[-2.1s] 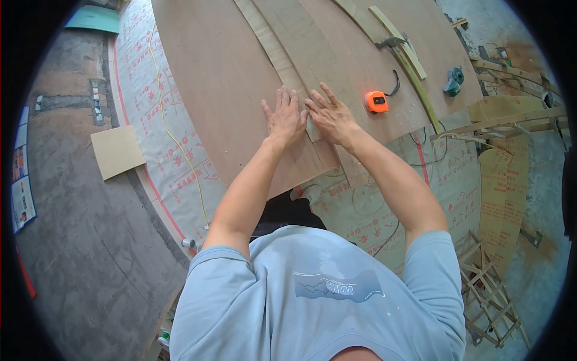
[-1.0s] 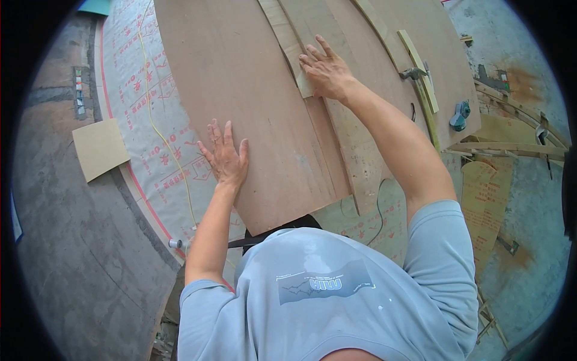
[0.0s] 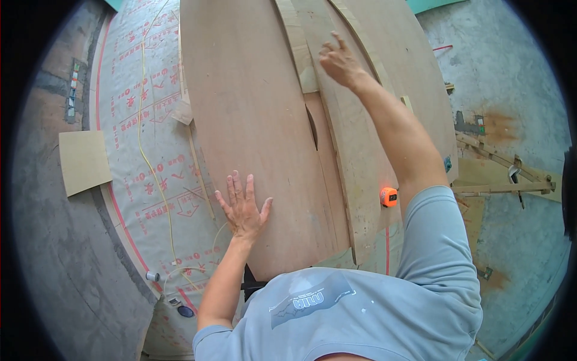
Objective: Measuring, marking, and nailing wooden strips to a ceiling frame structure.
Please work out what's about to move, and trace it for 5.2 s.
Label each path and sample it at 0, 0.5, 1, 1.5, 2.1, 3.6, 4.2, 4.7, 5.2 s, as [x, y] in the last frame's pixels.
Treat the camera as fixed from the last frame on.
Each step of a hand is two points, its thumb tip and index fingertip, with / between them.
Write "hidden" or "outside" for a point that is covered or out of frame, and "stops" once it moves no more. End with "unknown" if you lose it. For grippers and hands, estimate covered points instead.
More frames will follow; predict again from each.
long plywood strip: [292, 27] [286, 32] [401, 84] [422, 178] [437, 182] [416, 184] [421, 238] [403, 249] [370, 268]
short pale wood strip: [408, 104] [408, 104] [408, 104] [408, 104] [408, 104] [408, 104] [401, 120] [408, 239] [366, 271]
left hand: [267, 201]/[249, 176] [270, 205]/[250, 179] [308, 210]/[287, 180] [419, 186]/[417, 175] [437, 196]/[431, 188] [417, 211]/[410, 205] [417, 268]/[407, 250] [401, 273]/[393, 264] [373, 303]/[365, 295]
right hand: [330, 59]/[328, 60] [286, 45]/[299, 37] [412, 117]/[405, 110] [413, 247]/[407, 242] [436, 234]/[434, 230] [422, 197]/[420, 196] [403, 154]/[402, 143] [420, 244]/[417, 239] [388, 243]/[388, 234]

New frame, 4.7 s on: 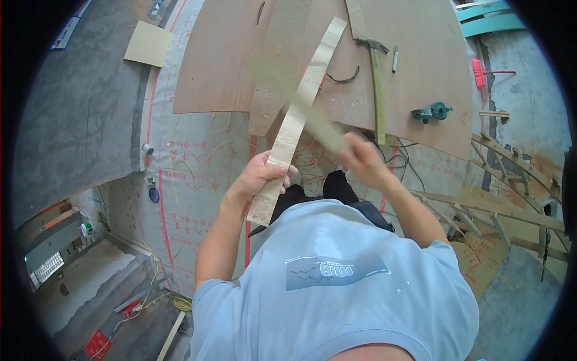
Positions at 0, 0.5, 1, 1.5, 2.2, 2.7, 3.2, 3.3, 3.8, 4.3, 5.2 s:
long plywood strip: [294, 122] [257, 140] [255, 144] [261, 124] [258, 121] [259, 157] [262, 155] [257, 151] [251, 145] [311, 160] [388, 202]
short pale wood strip: [302, 106] [264, 163] [266, 168] [274, 135] [264, 158] [320, 70] [364, 75] stops
left hand: [287, 169]/[289, 158] [245, 204]/[249, 195] [237, 228]/[243, 226] [247, 196]/[250, 189] [236, 195]/[241, 178] [221, 255]/[224, 243] [225, 252]/[227, 245] [227, 247]/[228, 242] [261, 169]/[256, 144] [308, 167]/[315, 165] [388, 207]/[386, 206]
right hand: [340, 154]/[342, 149] [312, 153]/[320, 145] [315, 157]/[320, 149] [315, 147]/[321, 143] [306, 172]/[312, 165] [341, 100]/[350, 101] [315, 74]/[325, 61] [291, 70]/[298, 61] [253, 131]/[262, 126] [325, 163]/[326, 158] [343, 296]/[340, 290]

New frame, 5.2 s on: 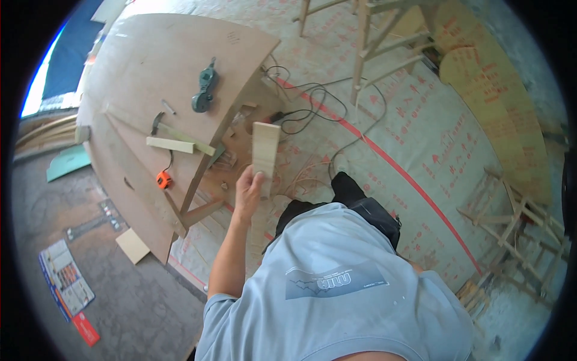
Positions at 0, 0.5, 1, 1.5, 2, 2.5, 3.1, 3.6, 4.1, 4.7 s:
long plywood strip: [263, 167] [287, 155] [283, 130] outside hidden hidden hidden hidden hidden outside
left hand: [265, 170]/[270, 168] [284, 162]/[286, 164] [286, 115]/[287, 124] outside unknown
right hand: [400, 240]/[397, 236] [405, 231]/[401, 225] [379, 183]/[372, 188] [447, 147]/[445, 146] unknown

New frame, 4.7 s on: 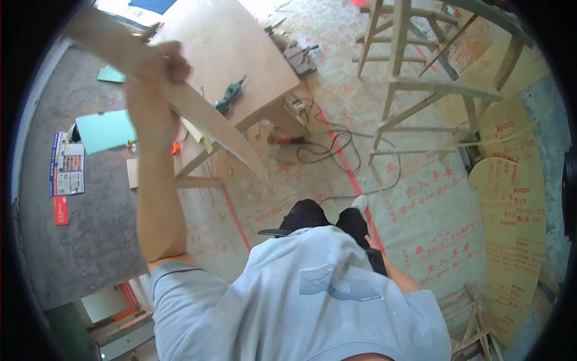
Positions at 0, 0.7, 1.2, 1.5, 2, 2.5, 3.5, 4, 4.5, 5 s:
long plywood strip: [185, 99] [196, 265] [208, 260] [208, 241] [202, 212] [210, 223] [164, 238] [140, 195] [143, 177] [141, 178]
claw hammer: [197, 121] [197, 121] [197, 121] [197, 121] [197, 121] [197, 121] [197, 121] [197, 121] [202, 114] [180, 106]
red pencil: hidden hidden hidden hidden hidden hidden [214, 155] [208, 119] [202, 120] [202, 120]
left hand: [148, 51]/[162, 39] [206, 255]/[202, 251] [220, 249]/[215, 245] [220, 226]/[211, 222] [219, 205]/[205, 193] [232, 217]/[224, 205] [190, 234]/[183, 217] [161, 201]/[162, 189] [164, 191]/[167, 186] [172, 187]/[175, 188]

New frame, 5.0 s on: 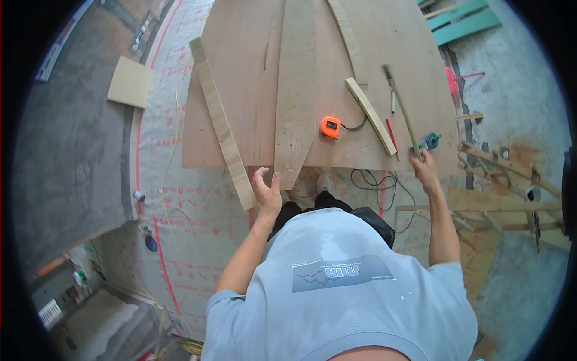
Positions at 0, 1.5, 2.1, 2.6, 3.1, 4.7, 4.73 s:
wide tapered plywood board: [296, 86] [266, 82] [279, 80] [269, 95] [253, 96] [401, 13] [395, 9]
claw hammer: [403, 110] [338, 71] [337, 137] [333, 75] [300, 0] [422, 92] [422, 89]
left hand: [281, 174]/[274, 172] [280, 152]/[301, 157] [287, 153]/[314, 156] [274, 194]/[296, 200] [246, 233]/[280, 239] [366, 47]/[367, 58] [365, 44]/[363, 56]
right hand: [413, 158]/[417, 156] [356, 139]/[357, 132] [379, 187]/[373, 155] [361, 127]/[355, 95] [312, 35]/[310, 16] [410, 107]/[410, 99] [410, 110]/[411, 101]

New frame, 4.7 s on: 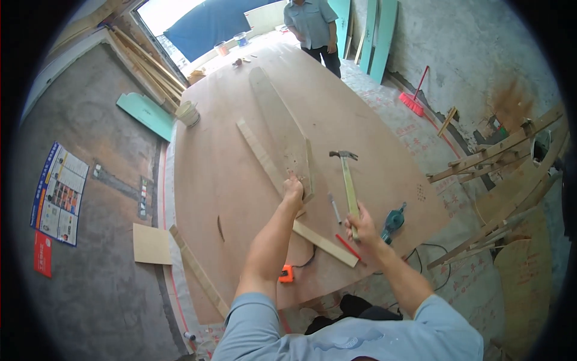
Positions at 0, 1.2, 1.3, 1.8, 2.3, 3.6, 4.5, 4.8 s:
long plywood strip: [197, 271] [197, 271] [197, 271] [197, 271] [215, 290] [226, 312] [381, 355] [419, 342]
short pale wood strip: [325, 243] [325, 243] [325, 243] [325, 243] [329, 232] [359, 332] hidden hidden
wide tapered plywood board: [280, 126] [320, 159] stops
claw hammer: [349, 188] [288, 131] [290, 132] hidden hidden hidden [360, 187] [360, 187]
red pencil: [349, 248] [349, 248] [349, 248] [344, 238] [350, 236] [386, 352] outside [458, 356]
left hand: [290, 171]/[298, 180] [288, 360]/outside [290, 360]/outside [247, 321]/[235, 322] [251, 320]/[239, 319] [258, 329]/[262, 328] [399, 358]/[398, 335] [424, 342]/[425, 321]
right hand: [348, 217]/[352, 200] [299, 142]/[308, 131] [298, 138]/[306, 126] [347, 258]/[346, 246] [362, 237]/[364, 235] [382, 347]/[383, 338] [422, 359]/[417, 360] [451, 347]/[448, 346]

